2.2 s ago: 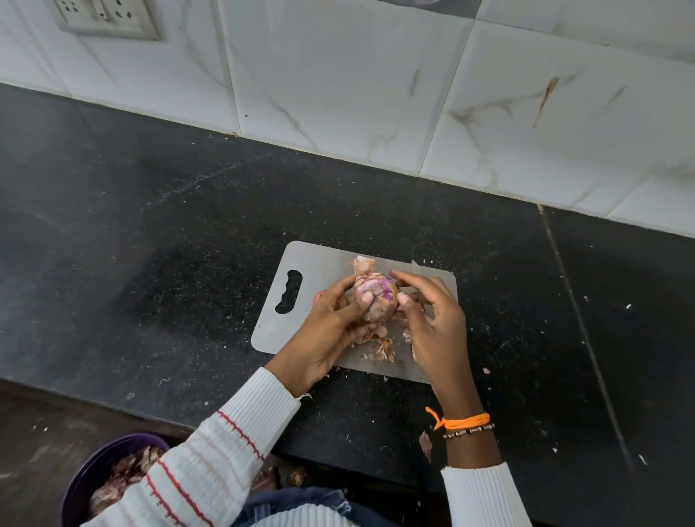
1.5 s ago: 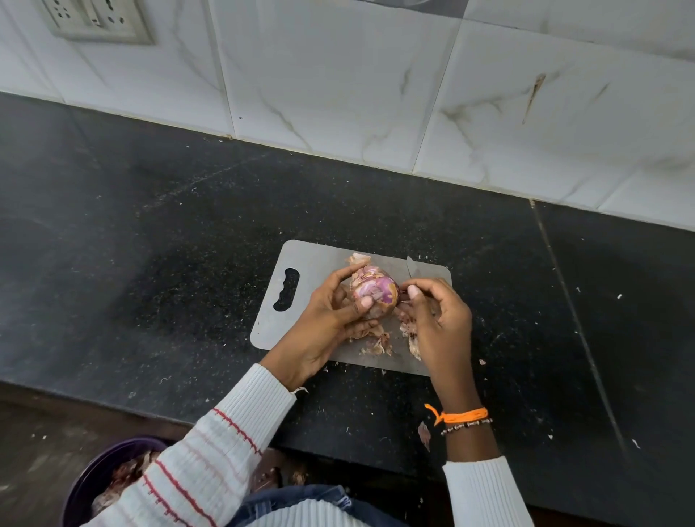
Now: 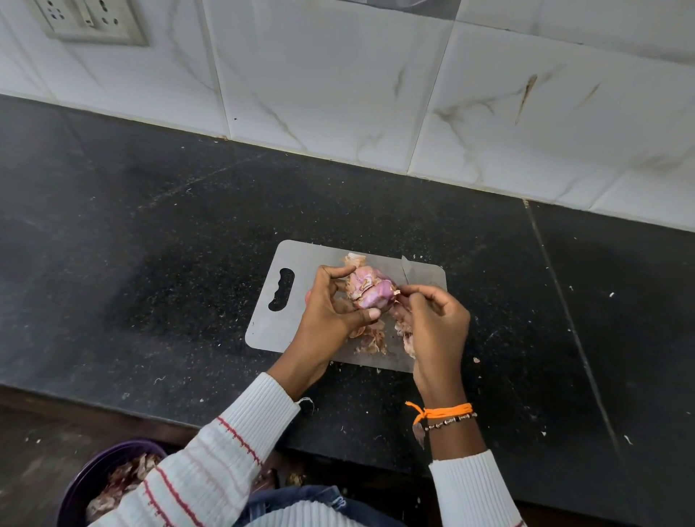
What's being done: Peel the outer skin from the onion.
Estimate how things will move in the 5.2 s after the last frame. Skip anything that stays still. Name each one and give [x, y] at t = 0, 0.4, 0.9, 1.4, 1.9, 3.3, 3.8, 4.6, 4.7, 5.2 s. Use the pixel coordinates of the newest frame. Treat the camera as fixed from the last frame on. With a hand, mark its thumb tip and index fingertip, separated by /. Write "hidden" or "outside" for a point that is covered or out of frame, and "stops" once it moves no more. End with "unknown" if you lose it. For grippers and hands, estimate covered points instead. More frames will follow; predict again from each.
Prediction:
large purple onion: [370, 288] [370, 285] [371, 284] [373, 282] [370, 280] [364, 290] [364, 297] [381, 306] stops
left hand: [383, 314]/[357, 272] [384, 310]/[357, 269] [382, 308]/[354, 269] [388, 306]/[360, 268] [382, 302]/[354, 268] [387, 313]/[367, 270] [392, 320]/[372, 283] [370, 307]/[374, 301] [374, 316]/[372, 306] [355, 300]/[361, 298]
right hand: [408, 296]/[399, 289] [395, 284]/[395, 285] [408, 285]/[402, 276] [396, 281]/[398, 279] [412, 290]/[402, 273] [396, 274]/[389, 258] [387, 284]/[385, 282] [364, 328]/[370, 281] [364, 330]/[369, 282] [357, 327]/[368, 283]

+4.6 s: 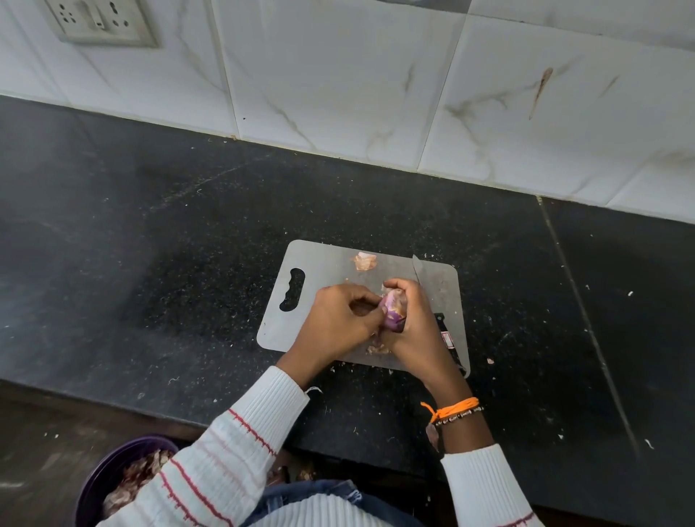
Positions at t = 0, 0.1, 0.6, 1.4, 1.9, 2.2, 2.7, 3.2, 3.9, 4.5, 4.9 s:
large purple onion: [393, 308] [391, 308] [390, 308] [406, 296] [392, 299] [394, 308] [417, 321] [405, 307] [388, 305] [391, 305] [394, 305]
left hand: [383, 308]/[386, 302] [387, 318]/[384, 308] [367, 301]/[374, 300] [399, 302]/[394, 286] [392, 311]/[376, 304] [375, 309]/[375, 309] [369, 296]/[384, 296] [380, 294]/[392, 286] [367, 282]/[382, 281] [387, 284]/[387, 270] [360, 275]/[376, 275]
right hand: [376, 329]/[383, 283] [376, 332]/[381, 283] [370, 329]/[381, 284] [401, 302]/[403, 274] [387, 305]/[391, 277] [394, 293]/[391, 281] [419, 295]/[400, 294] [418, 284]/[389, 289] [402, 286]/[379, 291] [408, 286]/[370, 296] [414, 288]/[374, 293]

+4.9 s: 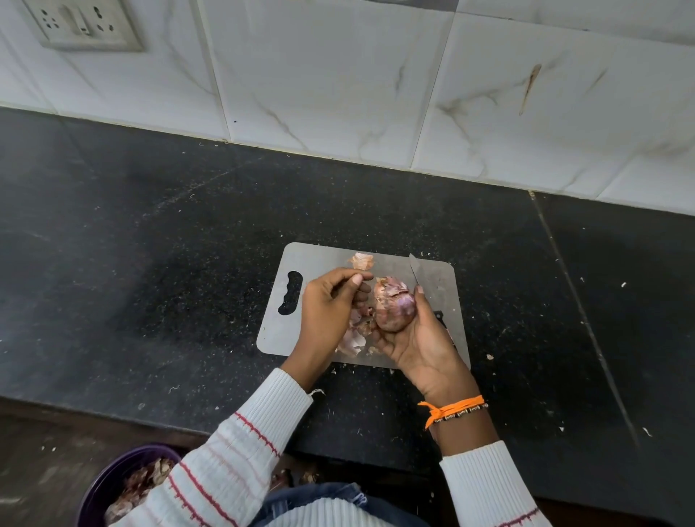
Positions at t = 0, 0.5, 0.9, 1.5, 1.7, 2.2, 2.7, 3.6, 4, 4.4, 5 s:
large purple onion: [393, 304] [387, 301] [380, 297] [378, 297] [386, 293] [379, 293] [376, 299] [375, 299] [375, 300] [381, 299] [393, 306]
left hand: [359, 276]/[374, 275] [378, 286]/[390, 263] [357, 276]/[379, 275] [357, 279]/[374, 263] [370, 282]/[378, 268] [389, 314]/[384, 277] [388, 320]/[386, 283] [386, 319]/[384, 275] [386, 319]/[388, 276] [395, 319]/[395, 277] [401, 323]/[403, 291]
right hand: [412, 287]/[372, 293] [398, 294]/[384, 280] [397, 296]/[377, 290] [391, 304]/[386, 280] [391, 306]/[385, 273] [395, 295]/[395, 289] [401, 298]/[395, 295] [386, 297]/[393, 283] [389, 287]/[393, 294] [396, 283]/[395, 277] [409, 277]/[400, 288]

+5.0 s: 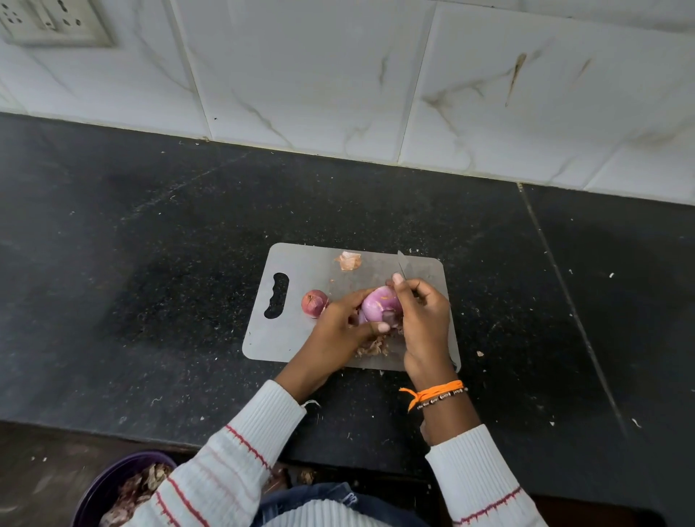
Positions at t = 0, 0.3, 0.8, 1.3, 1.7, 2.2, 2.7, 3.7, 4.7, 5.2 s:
large purple onion: [380, 306] [381, 302] [381, 300] [386, 309] [378, 309] [386, 316] [372, 298] [374, 303] [372, 305] [366, 300]
left hand: [389, 324]/[390, 291] [385, 318]/[383, 288] [379, 316]/[380, 287] [385, 324]/[386, 292] [391, 326]/[385, 298] [394, 334]/[390, 303] [378, 314]/[376, 282] [388, 319]/[380, 286] [386, 324]/[378, 286] [377, 321]/[371, 282]
right hand: [396, 276]/[387, 288] [377, 286]/[378, 280] [383, 294]/[378, 278] [406, 283]/[385, 286] [384, 285]/[377, 292] [396, 284]/[386, 294] [380, 290]/[382, 279] [383, 287]/[382, 286] [383, 281]/[381, 288] [391, 282]/[377, 277]

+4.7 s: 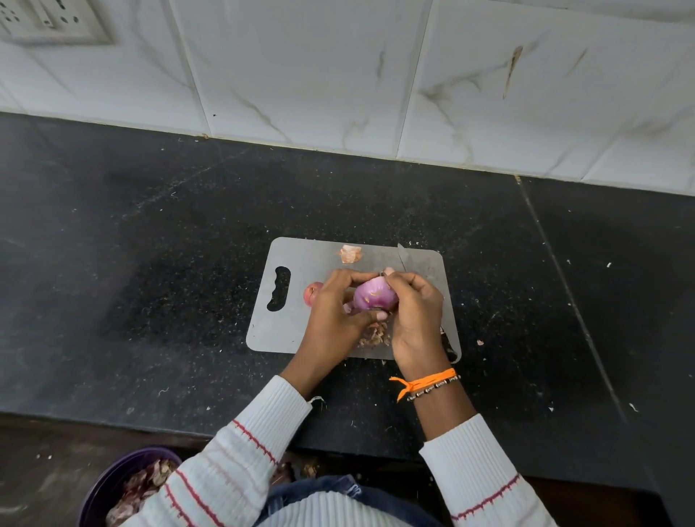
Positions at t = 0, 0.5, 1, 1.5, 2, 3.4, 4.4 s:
large purple onion: [374, 296] [367, 291] [369, 296] [371, 294] [377, 301] [369, 296] [360, 285]
left hand: [387, 313]/[378, 276] [378, 311]/[371, 272] [382, 319]/[371, 280] [385, 312]/[360, 272] [387, 320]/[362, 284] [382, 315]/[354, 279] [367, 301]/[363, 266]
right hand: [384, 271]/[382, 278] [391, 272]/[377, 267] [377, 267]/[376, 277] [367, 285]/[369, 268] [381, 275]/[373, 279] [384, 276]/[369, 274] [380, 284]/[382, 287]

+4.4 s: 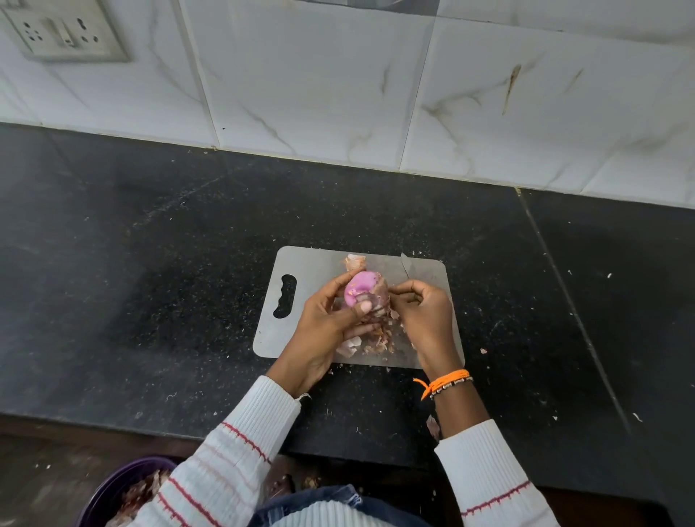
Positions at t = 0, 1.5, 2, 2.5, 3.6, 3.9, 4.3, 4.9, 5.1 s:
large purple onion: [366, 292] [366, 291] [372, 291] [366, 295] [368, 297] [351, 286] [349, 293] [356, 294] [357, 298]
left hand: [373, 307]/[368, 274] [372, 306]/[365, 280] [382, 308]/[372, 279] [375, 311]/[366, 282] [376, 313]/[370, 281] [355, 289]/[357, 266] [352, 292]/[356, 280] [360, 292]/[360, 283] [360, 296]/[357, 282]
right hand: [385, 291]/[386, 294] [381, 268]/[379, 276] [392, 267]/[385, 279] [380, 272]/[378, 283] [373, 271]/[376, 286] [389, 281]/[385, 281] [355, 274]/[355, 268] [364, 272]/[365, 279] [367, 275]/[370, 282]

